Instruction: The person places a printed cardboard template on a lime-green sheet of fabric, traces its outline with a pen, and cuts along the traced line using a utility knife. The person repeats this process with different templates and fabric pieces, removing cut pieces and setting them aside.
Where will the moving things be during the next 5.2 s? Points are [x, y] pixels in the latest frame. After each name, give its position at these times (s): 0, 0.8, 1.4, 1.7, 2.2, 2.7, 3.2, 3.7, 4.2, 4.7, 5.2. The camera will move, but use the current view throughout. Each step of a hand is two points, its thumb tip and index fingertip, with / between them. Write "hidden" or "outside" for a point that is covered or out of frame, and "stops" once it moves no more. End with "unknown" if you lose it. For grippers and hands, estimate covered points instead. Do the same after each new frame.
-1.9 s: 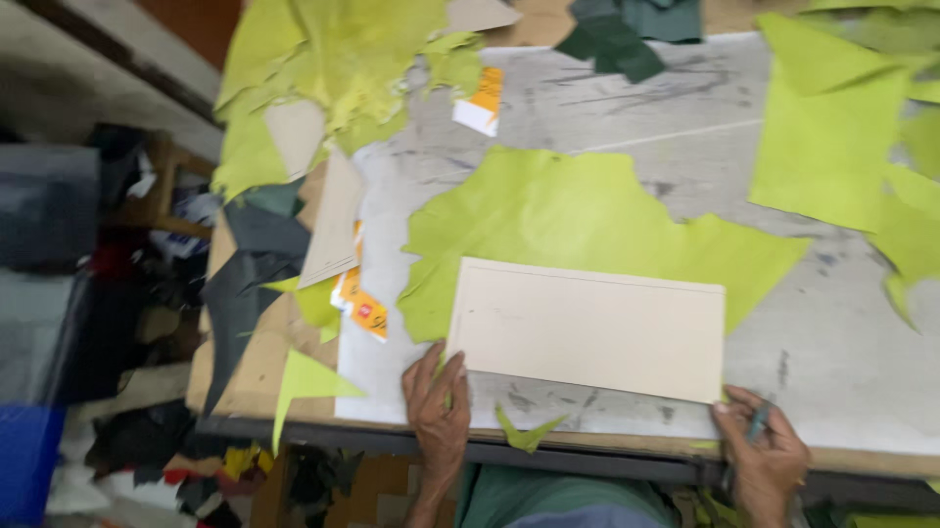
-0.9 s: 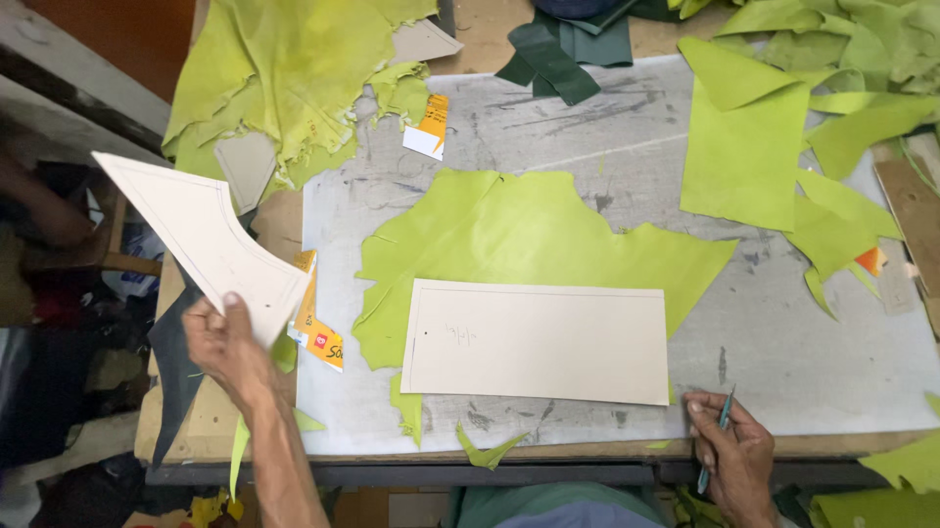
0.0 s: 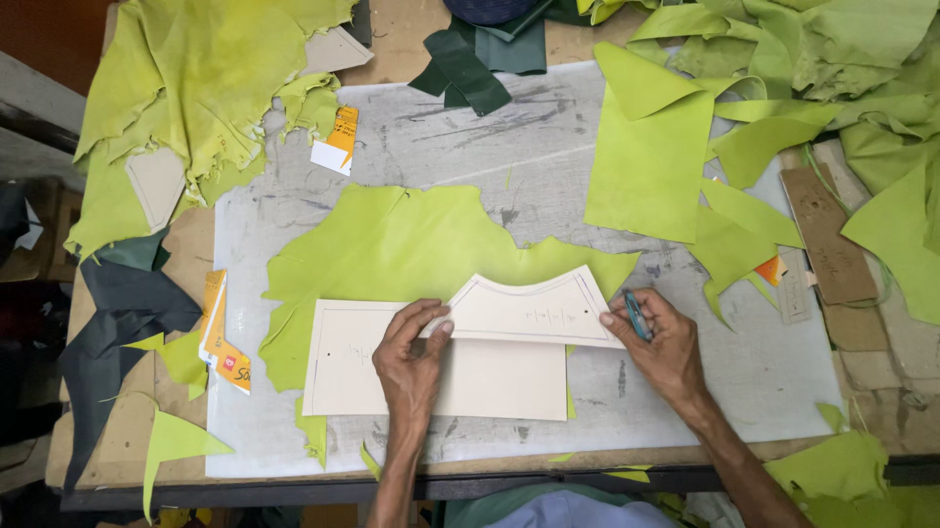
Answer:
beige cardboard template with curved edge: [532, 311] [510, 275] [524, 320] [525, 284] [524, 267] [543, 264] [539, 244] [534, 346] [410, 272] [405, 229] [399, 232]
teal utility knife: [636, 315] [621, 290] [634, 337] [630, 279] [624, 267] [657, 278] [634, 321] [598, 377] [518, 276] [504, 234] [570, 266]
left hand: [449, 329]/[445, 309] [445, 285]/[426, 259] [490, 347]/[473, 318] [476, 296]/[441, 264] [474, 279]/[461, 253] [476, 294]/[472, 272] [482, 341]/[475, 313] [427, 401]/[431, 358] [313, 280]/[317, 262] [317, 241]/[327, 229] [209, 365]/[204, 345]
right hand: [606, 321]/[615, 308] [595, 281]/[596, 252] [601, 342]/[596, 322] [602, 293]/[606, 270] [598, 277]/[604, 257] [632, 265]/[632, 255] [615, 307]/[616, 291] [576, 353]/[576, 358] [490, 286]/[502, 271] [479, 243]/[494, 224] [622, 262]/[633, 255]

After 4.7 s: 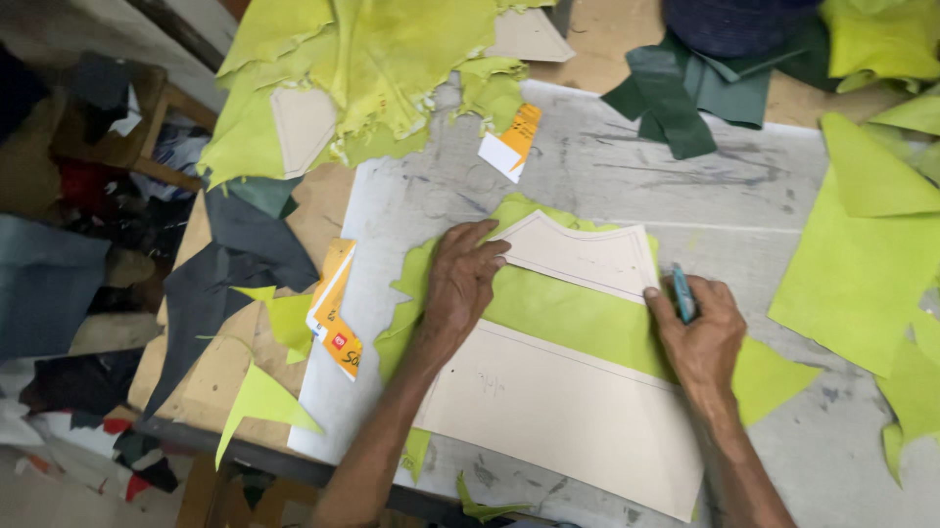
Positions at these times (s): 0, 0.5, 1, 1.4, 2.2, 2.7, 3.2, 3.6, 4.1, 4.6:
V-shaped orange printed cardboard template: [326, 315] [326, 315] [329, 301] [310, 302] [516, 509] [503, 489] [616, 467] [684, 400] [718, 299] [704, 367]
teal utility knife: [683, 295] [751, 354] [828, 420] [854, 451] [657, 507] [623, 502] [752, 517] [814, 507] [822, 492] [836, 453]
left hand: [493, 248]/[506, 239] [336, 339]/[335, 316] [341, 309]/[294, 284] [319, 300]/[289, 274] [481, 489]/[475, 469] [467, 489]/[463, 473] [571, 458]/[571, 446] [594, 392]/[616, 371] [670, 394]/[660, 382] [681, 391]/[665, 347]
right hand: [650, 295]/[672, 279] [769, 347]/[781, 342] [795, 404]/[805, 390] [819, 428]/[829, 415] [626, 495]/[605, 484] [594, 502]/[581, 501] [706, 496]/[699, 482] [762, 470]/[770, 457] [810, 475]/[804, 428] [800, 434]/[804, 406]

